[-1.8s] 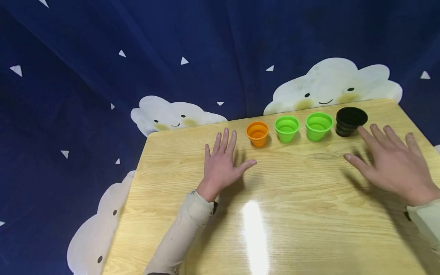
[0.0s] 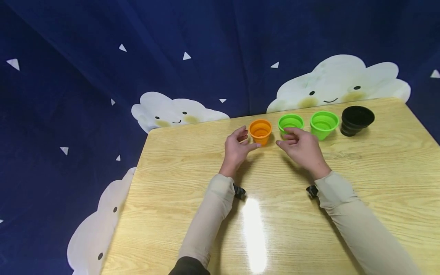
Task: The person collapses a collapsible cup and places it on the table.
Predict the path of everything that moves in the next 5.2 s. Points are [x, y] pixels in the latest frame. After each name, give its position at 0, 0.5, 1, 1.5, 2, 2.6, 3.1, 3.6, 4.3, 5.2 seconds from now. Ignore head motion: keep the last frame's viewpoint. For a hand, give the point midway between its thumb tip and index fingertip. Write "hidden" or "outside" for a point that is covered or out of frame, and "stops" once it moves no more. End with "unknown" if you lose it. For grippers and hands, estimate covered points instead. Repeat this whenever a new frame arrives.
right hand: [282, 136] [273, 135] [269, 131] [269, 129] [268, 127] [267, 124] [267, 123] [268, 123] [264, 128] [268, 127]

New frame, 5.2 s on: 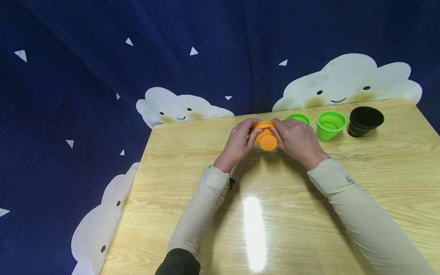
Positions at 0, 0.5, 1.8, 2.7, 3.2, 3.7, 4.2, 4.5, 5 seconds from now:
orange collapsible cup: [267, 135] [269, 130] [266, 129] [260, 123] [261, 122] [265, 121] [265, 119] [263, 118] [265, 122]
left hand: [263, 126] [259, 130] [261, 129] [255, 124] stops
right hand: [274, 126] [279, 123] [276, 123] [267, 131] [268, 129] [273, 125] [275, 120] stops

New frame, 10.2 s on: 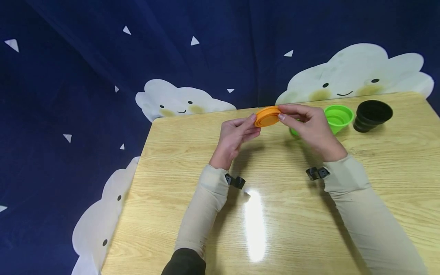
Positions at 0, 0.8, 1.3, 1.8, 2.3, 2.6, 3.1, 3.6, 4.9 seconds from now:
orange collapsible cup: [268, 117] [266, 119] [270, 119] [271, 123] [269, 128] [268, 130] [268, 131] [275, 135] [275, 135]
green collapsible cup: [294, 131] [294, 131] [294, 131] [294, 131] [294, 131] [294, 131] [294, 131] [294, 131] [306, 118]
left hand: [259, 118] [263, 120] [265, 123] [263, 129] [265, 133] [265, 134] [265, 135] [268, 127] [296, 117]
right hand: [281, 112] [278, 118] [278, 120] [274, 128] [276, 134] [277, 135] [277, 138] [288, 129] [310, 120]

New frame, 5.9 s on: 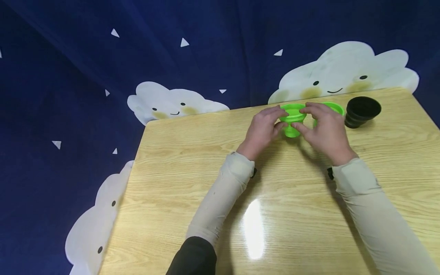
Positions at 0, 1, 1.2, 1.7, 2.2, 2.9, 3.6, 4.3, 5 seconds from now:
green collapsible cup: [293, 120] [292, 125] [294, 124] [301, 122] [294, 119] [285, 109] [288, 112] [291, 112] [289, 115]
left hand: [289, 120] [291, 113] [291, 113] [291, 130] [286, 124] [276, 116] stops
right hand: [299, 117] [302, 114] [302, 114] [307, 113] [303, 111] [298, 118] [297, 117] [306, 108] [302, 113]

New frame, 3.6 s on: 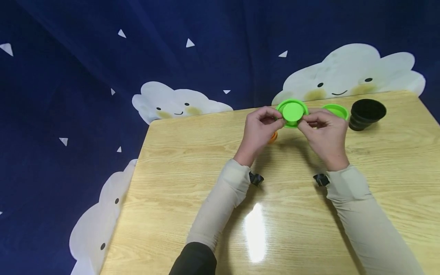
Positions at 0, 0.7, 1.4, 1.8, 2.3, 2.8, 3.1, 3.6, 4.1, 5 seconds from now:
right hand: [301, 118] [310, 110] [307, 114] [306, 114] [304, 111] [304, 112] [305, 112] [306, 111] stops

